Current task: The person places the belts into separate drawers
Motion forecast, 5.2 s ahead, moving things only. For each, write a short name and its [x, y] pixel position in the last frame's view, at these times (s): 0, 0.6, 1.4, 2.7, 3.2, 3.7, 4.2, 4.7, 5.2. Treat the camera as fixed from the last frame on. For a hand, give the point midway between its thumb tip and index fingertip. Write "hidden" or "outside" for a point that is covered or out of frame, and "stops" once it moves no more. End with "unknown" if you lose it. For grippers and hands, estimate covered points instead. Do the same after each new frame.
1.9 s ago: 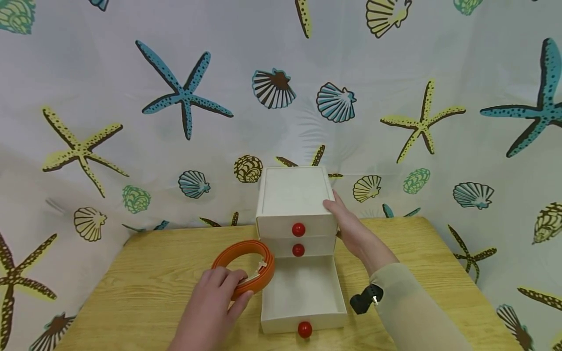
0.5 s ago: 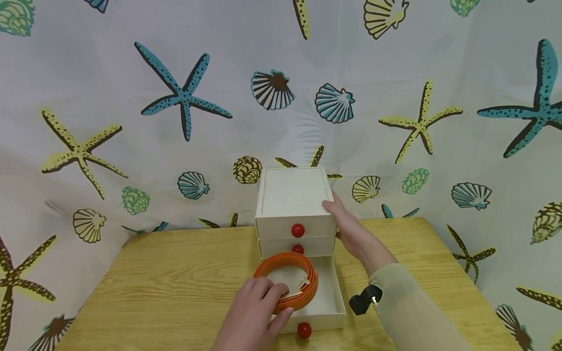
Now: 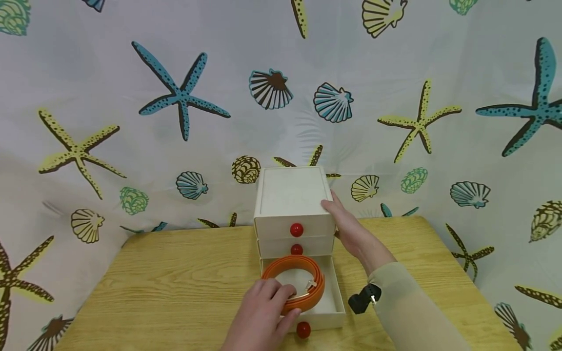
coiled orange belt: [293, 283] [296, 284] [300, 281] stops
left hand: [283, 290] [286, 291] [287, 285] [289, 280] [288, 284] stops

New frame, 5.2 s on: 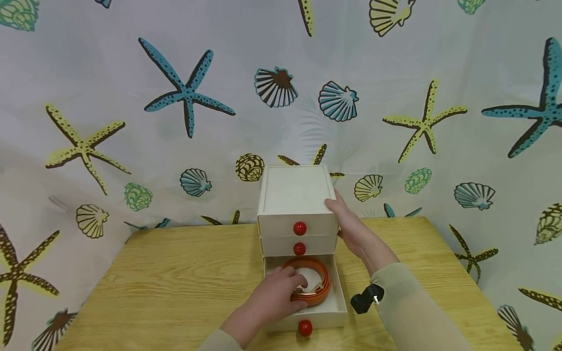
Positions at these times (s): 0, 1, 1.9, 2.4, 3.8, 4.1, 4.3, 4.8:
left hand: [289, 286] [291, 275] [289, 276] [290, 283] [304, 325] unknown

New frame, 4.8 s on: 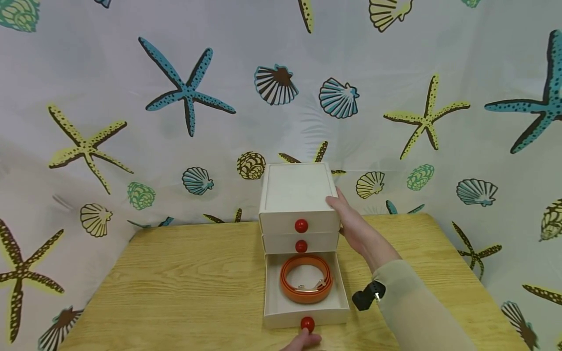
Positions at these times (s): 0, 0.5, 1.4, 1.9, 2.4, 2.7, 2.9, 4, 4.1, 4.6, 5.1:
white drawer with red knob: [306, 305] [306, 305] [306, 304] [304, 298] [303, 289] [303, 282] [303, 279] [302, 267] [302, 265] stops
left hand: [300, 316] [297, 315] [294, 311] [290, 303] [289, 288] [289, 280] [289, 277] [289, 261] [288, 260] [288, 256] [287, 255]

